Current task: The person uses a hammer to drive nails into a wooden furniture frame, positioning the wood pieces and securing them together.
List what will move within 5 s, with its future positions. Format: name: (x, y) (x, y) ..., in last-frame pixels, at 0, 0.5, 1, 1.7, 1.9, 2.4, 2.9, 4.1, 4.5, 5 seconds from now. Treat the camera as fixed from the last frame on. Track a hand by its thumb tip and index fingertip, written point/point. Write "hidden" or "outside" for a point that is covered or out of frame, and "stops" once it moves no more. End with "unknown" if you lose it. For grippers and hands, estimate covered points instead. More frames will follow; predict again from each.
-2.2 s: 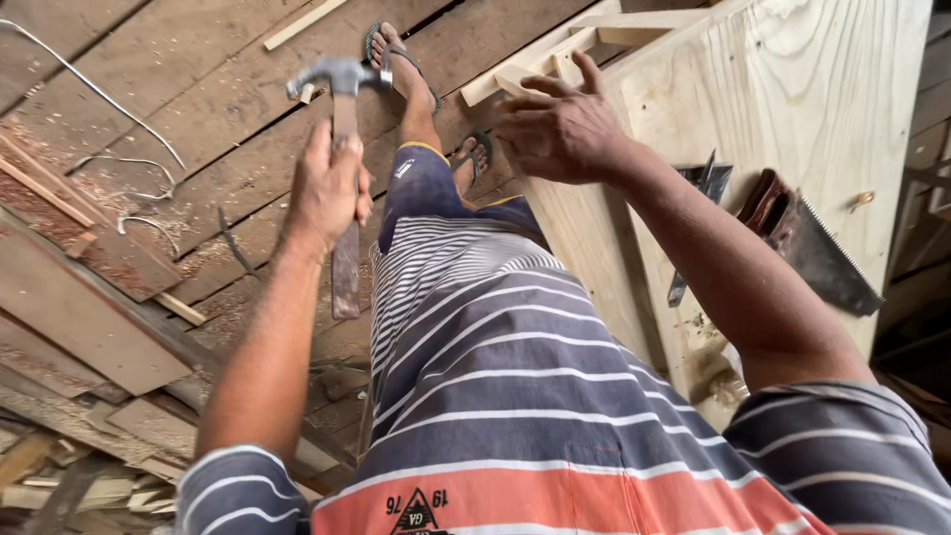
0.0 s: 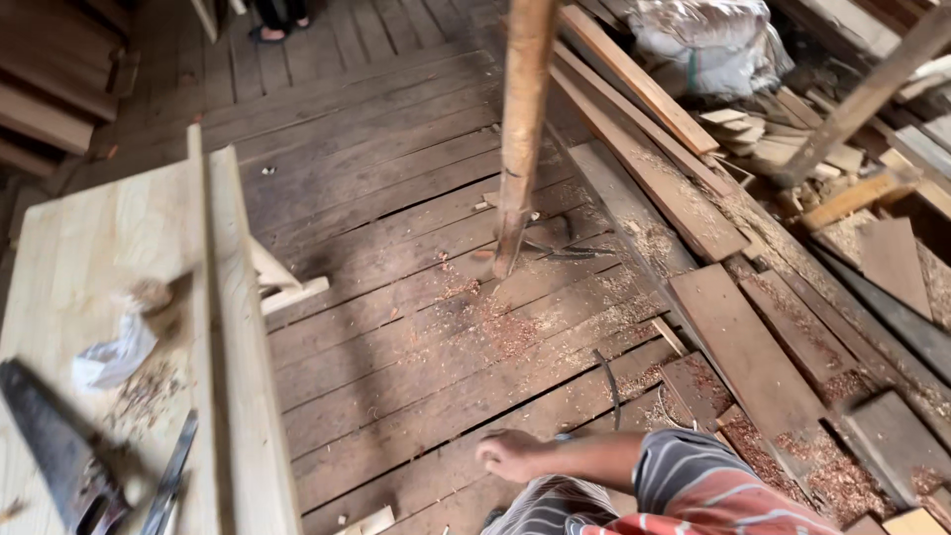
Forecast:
right hand: (487, 467)/(477, 470) (642, 407)/(634, 415) (663, 455)/(660, 455) (289, 455)/(291, 459) (170, 423)/(164, 421) (150, 408)/(148, 411) (114, 425)/(104, 430) outside outside outside

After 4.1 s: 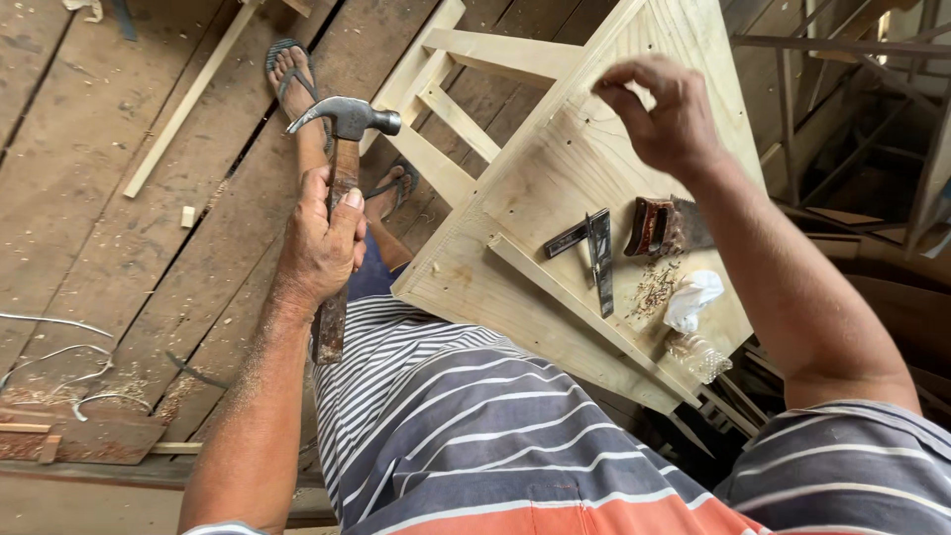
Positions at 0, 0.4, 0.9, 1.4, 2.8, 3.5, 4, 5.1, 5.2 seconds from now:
claw hammer with wooden handle: (342, 201) (404, 165) (424, 136) (432, 134) (453, 65) (434, 111) (481, 89) (447, 44) (435, 23)
left hand: (355, 191)/(355, 178) (420, 166)/(416, 163) (438, 142)/(434, 147) (447, 140)/(446, 135) (485, 45)/(494, 54) (455, 102)/(459, 92) (501, 82)/(507, 77) (491, 52)/(501, 34) outside/(456, 7)
right hand: (605, 80)/(600, 84) (570, 50)/(567, 57) (567, 56)/(566, 63) (562, 60)/(568, 68) (565, 71)/(572, 76) (599, 68)/(588, 52) (594, 70)/(592, 57) (593, 68)/(585, 54) (598, 75)/(591, 59)

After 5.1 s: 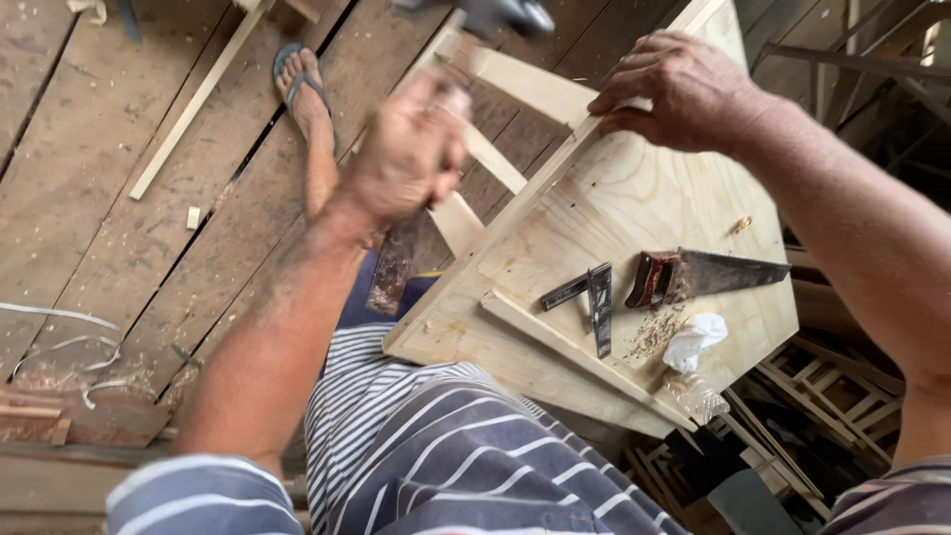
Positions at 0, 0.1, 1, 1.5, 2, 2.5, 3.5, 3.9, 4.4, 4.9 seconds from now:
claw hammer with wooden handle: (438, 111) (421, 103) (405, 97) (493, 151) (442, 110) (432, 115) (499, 182) (322, 275) (229, 346) (245, 358)
left hand: (485, 125)/(499, 99) (448, 68)/(446, 85) (437, 83)/(455, 75) (498, 160)/(485, 164) (437, 89)/(444, 89) (489, 139)/(487, 98) (516, 183)/(504, 148) (349, 260)/(338, 215) (253, 327)/(251, 314) (259, 332)/(256, 326)
right hand: (601, 125)/(594, 108) (606, 133)/(600, 115) (596, 123)/(594, 107) (598, 119)/(589, 106) (604, 135)/(594, 117) (603, 122)/(597, 109) (606, 132)/(596, 113) (564, 222)/(553, 205) (668, 373)/(680, 370) (672, 321)/(669, 320)

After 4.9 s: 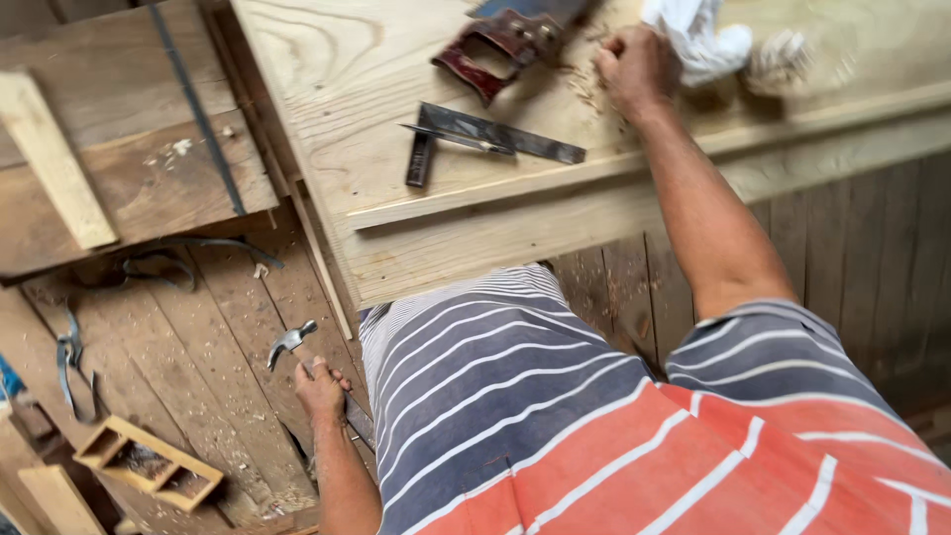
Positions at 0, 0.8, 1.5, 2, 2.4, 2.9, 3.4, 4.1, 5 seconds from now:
claw hammer with wooden handle: (322, 382) (254, 332) (296, 355) (291, 347) (288, 345) (191, 241) (159, 140) (148, 110) (130, 83)
small metal nail: hidden hidden hidden hidden (614, 100) (391, 18) outside outside outside
left hand: (314, 362)/(317, 361) (262, 314)/(265, 313) (303, 334)/(281, 334) (295, 323)/(274, 322) (292, 322)/(269, 324) (188, 219)/(188, 227) (156, 126)/(166, 132) (143, 104)/(161, 106) (123, 71)/(142, 81)
right hand: (602, 57)/(601, 59) (612, 63)/(613, 52) (609, 51)/(615, 51) (608, 69)/(606, 66) (608, 69)/(613, 61) outside outside outside outside

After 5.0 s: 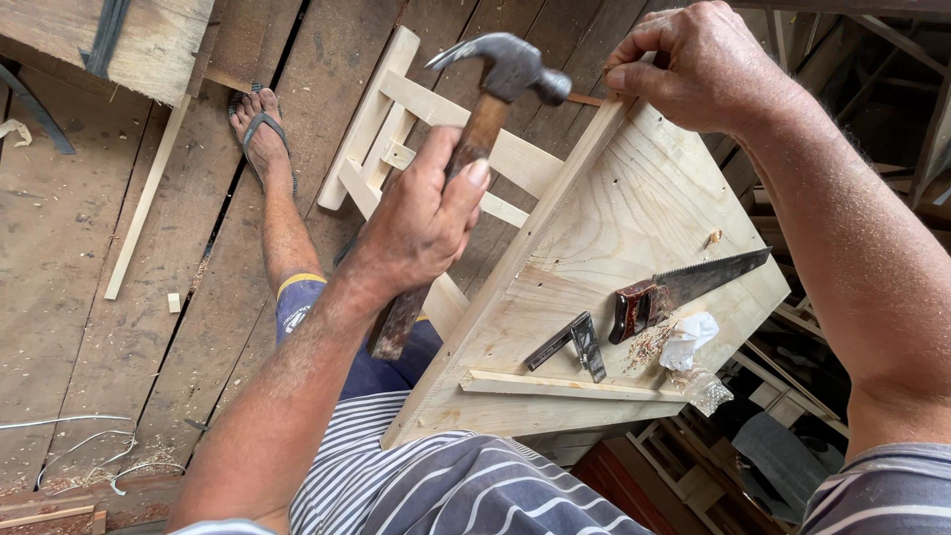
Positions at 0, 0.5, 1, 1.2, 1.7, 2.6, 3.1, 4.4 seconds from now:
claw hammer with wooden handle: (462, 163) (478, 95) (513, 131) (513, 130) (455, 149) (471, 80) (508, 133) (481, 93)
small metal nail: (605, 71) (608, 76) (614, 81) (616, 80) (613, 89) stops
left hand: (482, 161)/(476, 174) (507, 67)/(512, 54) (532, 125)/(526, 125) (520, 98)/(518, 102) (475, 147)/(472, 157) (509, 74)/(512, 84) (528, 127)/(512, 138) (514, 98)/(509, 113)
right hand: (616, 79)/(616, 80) (619, 84)/(620, 88) (619, 87)/(619, 82) (619, 87)/(624, 86) (652, 88)/(625, 65) (637, 90)/(621, 65) (639, 84)/(621, 52) (635, 86)/(625, 57)

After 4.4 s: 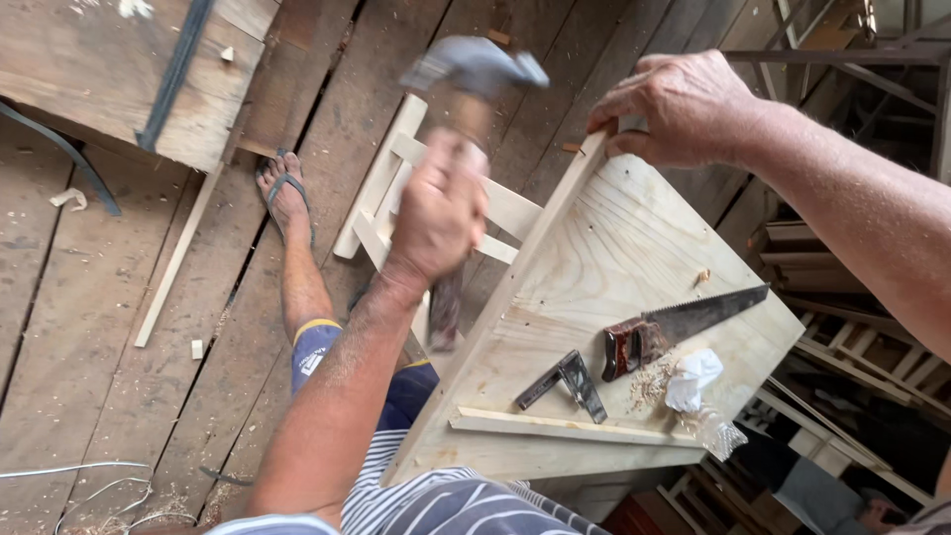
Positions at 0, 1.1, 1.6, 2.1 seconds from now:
claw hammer with wooden handle: (461, 163) (482, 179) (504, 205) (504, 211)
left hand: (489, 168)/(486, 179) (517, 185)/(519, 189) (525, 198)/(516, 204) (526, 221)/(518, 209)

